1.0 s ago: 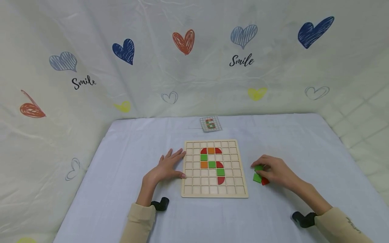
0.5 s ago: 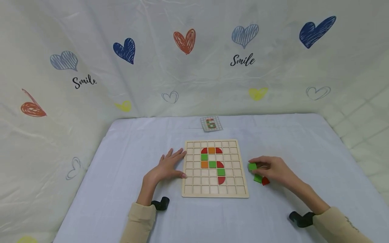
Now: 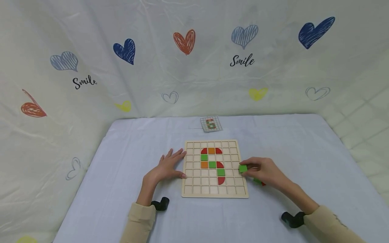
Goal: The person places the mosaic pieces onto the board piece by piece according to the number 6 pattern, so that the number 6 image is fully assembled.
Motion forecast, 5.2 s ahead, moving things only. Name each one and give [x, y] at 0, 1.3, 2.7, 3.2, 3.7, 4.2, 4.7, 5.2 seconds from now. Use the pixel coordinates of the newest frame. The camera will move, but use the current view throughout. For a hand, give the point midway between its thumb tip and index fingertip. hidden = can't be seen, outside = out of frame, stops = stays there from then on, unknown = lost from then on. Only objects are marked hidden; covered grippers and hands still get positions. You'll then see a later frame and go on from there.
green square mosaic tile: [243, 169] [217, 178] [213, 181] stops
right hand: [246, 170] [221, 181] [226, 181] [243, 179] [260, 178] [268, 182] stops

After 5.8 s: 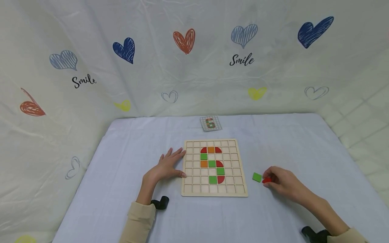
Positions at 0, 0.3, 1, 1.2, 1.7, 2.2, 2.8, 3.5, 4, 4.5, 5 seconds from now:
red quarter-circle mosaic tile: [267, 180] [265, 177] [240, 174] [234, 172] [222, 171] [213, 172] [206, 176] [204, 178] stops
right hand: [269, 183] [267, 181] [243, 177] [236, 176] [224, 173] [215, 173] [207, 178] [207, 180] [212, 177] [230, 175] [248, 173]

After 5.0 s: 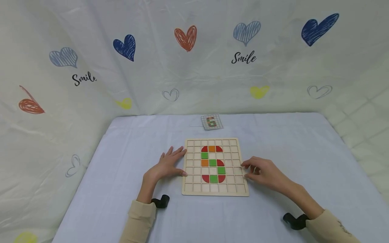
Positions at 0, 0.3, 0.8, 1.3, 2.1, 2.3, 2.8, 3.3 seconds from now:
green square mosaic tile: [258, 176] [258, 176] [258, 176] [257, 175] [256, 176] [249, 173] [229, 169] hidden
right hand: [249, 173] [258, 174] [263, 178] [261, 177] [258, 178] [253, 176] [234, 170] unknown

